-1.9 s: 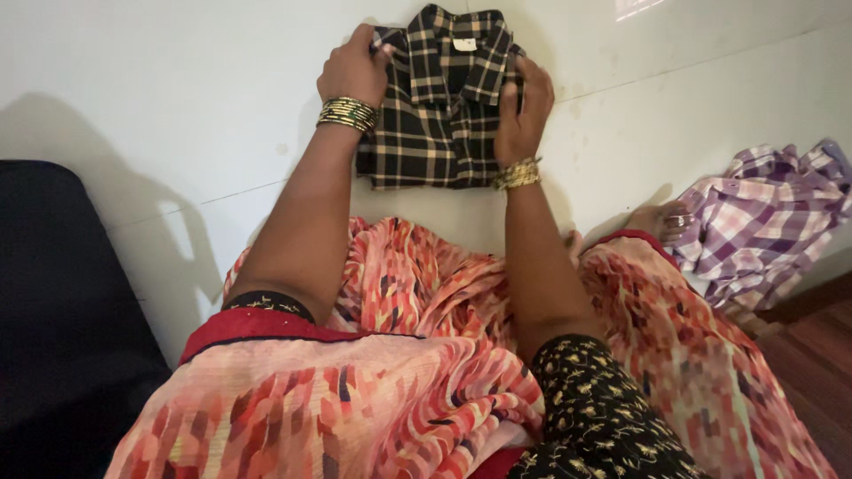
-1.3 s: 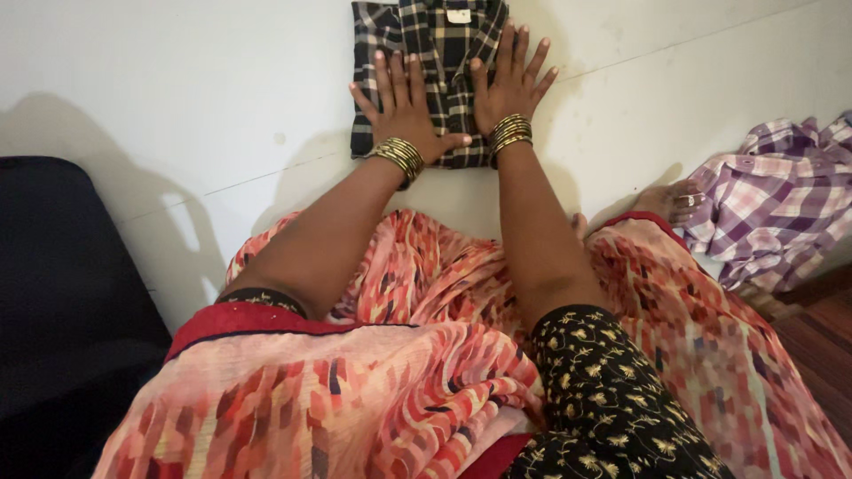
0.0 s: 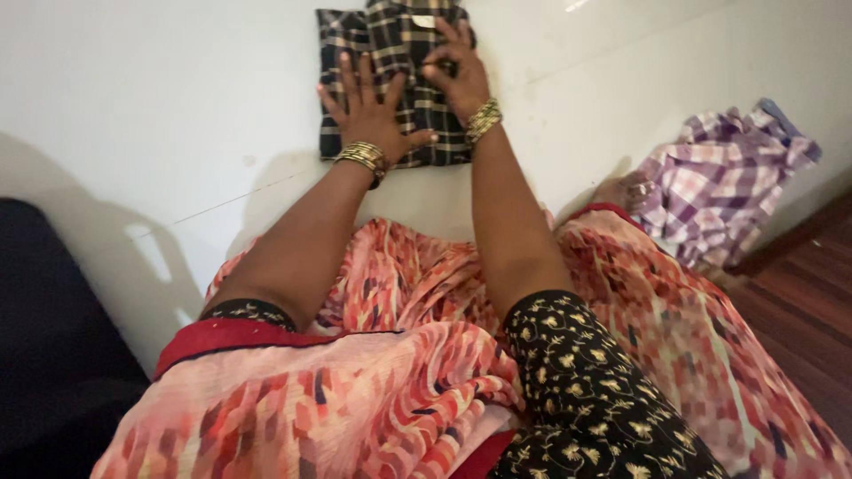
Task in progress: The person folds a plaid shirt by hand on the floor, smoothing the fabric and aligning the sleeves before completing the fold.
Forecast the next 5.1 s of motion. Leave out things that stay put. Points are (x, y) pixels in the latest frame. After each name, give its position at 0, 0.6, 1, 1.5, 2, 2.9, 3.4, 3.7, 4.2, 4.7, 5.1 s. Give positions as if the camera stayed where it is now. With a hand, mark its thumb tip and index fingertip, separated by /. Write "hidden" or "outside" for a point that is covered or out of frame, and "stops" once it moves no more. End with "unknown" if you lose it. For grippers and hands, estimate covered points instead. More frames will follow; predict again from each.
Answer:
black plaid shirt: (397, 84) (396, 84) (395, 86) (394, 85) (397, 82) (397, 81) (398, 77) (395, 75) (405, 89) (413, 88) (412, 98)
left hand: (433, 138)/(398, 73) (433, 139)/(403, 72) (431, 141)/(406, 71) (432, 136)/(410, 70) (434, 135)/(407, 67) (412, 126)/(350, 30) (413, 125)/(352, 30) (405, 115)/(343, 19) (353, 97)/(324, 98) (357, 131)/(348, 135) (355, 139)/(344, 135)
right hand: (419, 75)/(427, 67) (424, 69)/(429, 59) (430, 66)/(436, 59) (429, 68)/(435, 59) (418, 56)/(451, 21) (436, 52)/(480, 5) (419, 82)/(455, 52) (423, 59)/(468, 25) (513, 84)/(504, 85) (478, 132)/(490, 137) (466, 147)/(480, 146)

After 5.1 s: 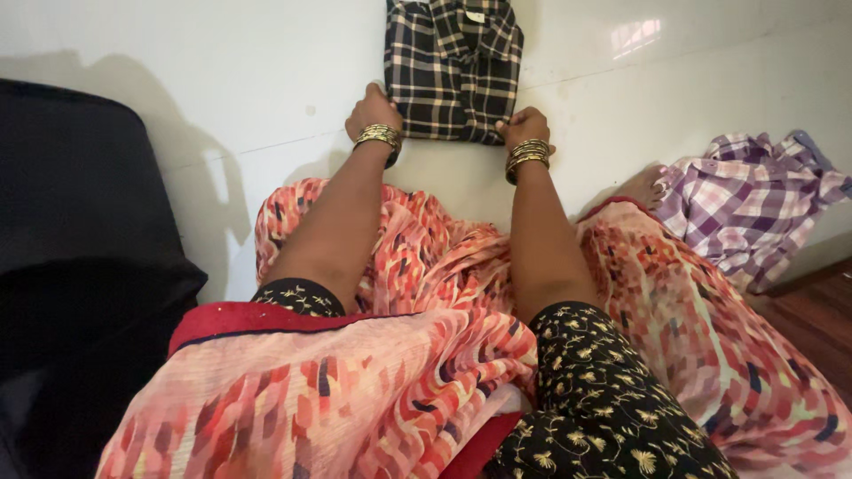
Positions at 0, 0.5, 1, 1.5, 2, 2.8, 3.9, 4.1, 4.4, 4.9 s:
black plaid shirt: (451, 69) (447, 66) (448, 65) (510, 76) (500, 88) (481, 69) (455, 55) stops
left hand: (390, 103)/(380, 99) (396, 95)/(379, 97) (399, 79)/(395, 96) (466, 138)/(457, 149) (443, 123)/(437, 117) (471, 82)/(459, 61) (450, 91)/outside (453, 89)/outside (424, 58)/(396, 19) (417, 84)/(383, 72)
right hand: (496, 126)/(511, 126) (487, 125)/(509, 132) (493, 104)/(498, 110) (590, 66)/(604, 67) (469, 114)/(540, 67) (468, 88)/(519, 69) (460, 65)/(519, 18) (460, 65)/(523, 11) (536, 52)/(548, 34) (516, 72)/(529, 68)

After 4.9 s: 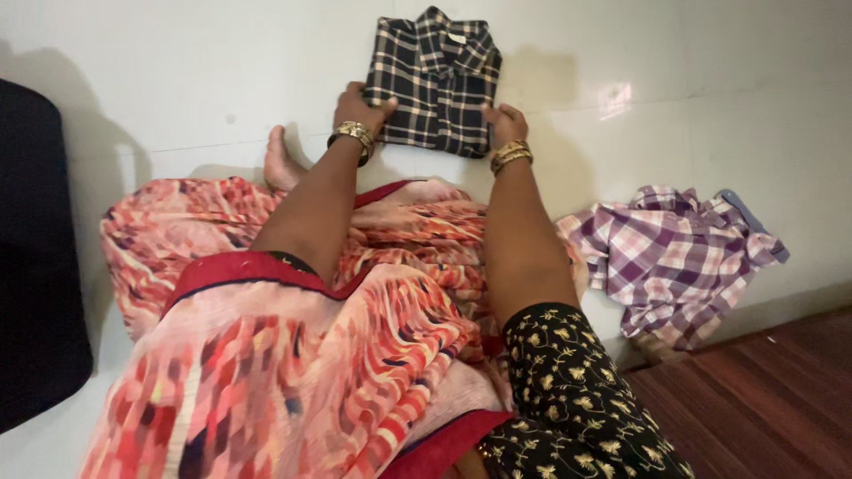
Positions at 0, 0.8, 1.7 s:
left hand: (392, 105)/(361, 91) (388, 111)/(366, 95) (412, 113)/(393, 108)
right hand: (486, 106)/(499, 104) (460, 128)/(472, 125) (469, 107)/(461, 121)

